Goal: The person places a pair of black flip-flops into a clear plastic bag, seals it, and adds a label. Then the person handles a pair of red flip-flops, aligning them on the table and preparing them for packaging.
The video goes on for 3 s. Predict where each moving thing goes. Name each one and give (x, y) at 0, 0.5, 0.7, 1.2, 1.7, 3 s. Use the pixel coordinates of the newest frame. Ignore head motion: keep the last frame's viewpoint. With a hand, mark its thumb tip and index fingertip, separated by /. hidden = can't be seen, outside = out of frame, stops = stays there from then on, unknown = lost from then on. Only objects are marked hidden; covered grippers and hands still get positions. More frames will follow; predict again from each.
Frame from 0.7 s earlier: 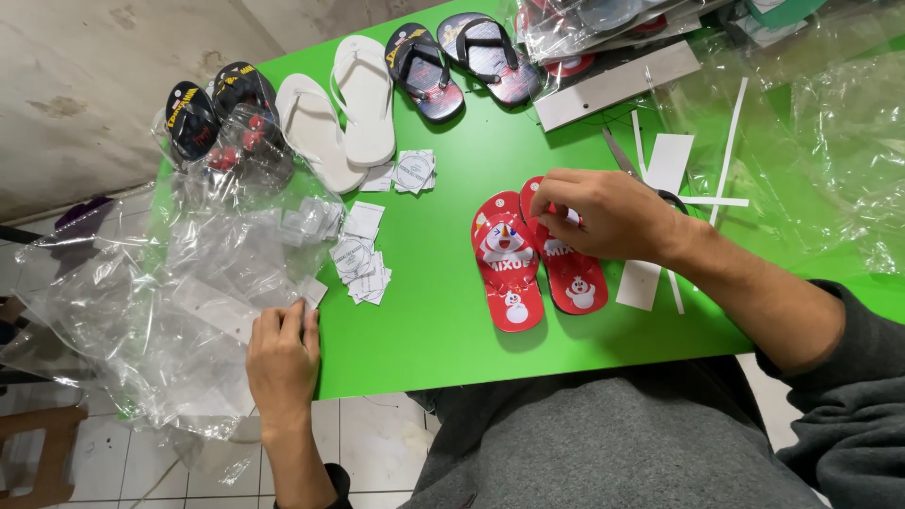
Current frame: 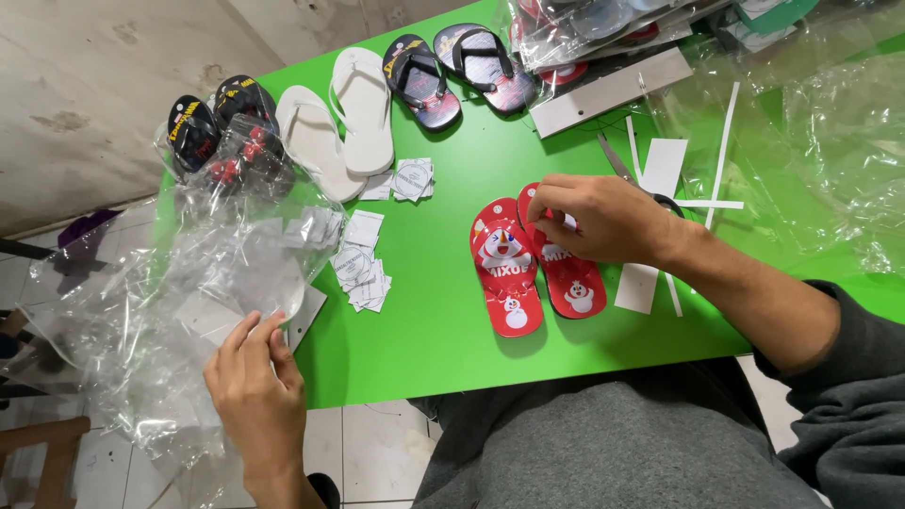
clear plastic bag with white header card: (240, 294) (267, 284) (285, 282) (419, 37) (455, 110) (476, 140)
red snowman flip-flop: (505, 267) (505, 267) (505, 267) (505, 267) (505, 267) (521, 280)
left hand: (271, 334)/(282, 322) (222, 335)/(246, 317) (186, 287)/(203, 279) (373, 79)/(387, 80) (382, 155)/(391, 145) (466, 213)/(461, 209)
right hand: (542, 221)/(541, 223) (547, 220)/(545, 224) (550, 224)/(547, 226) (549, 226)/(547, 225) (545, 221)/(548, 224) (532, 255)/(548, 244)

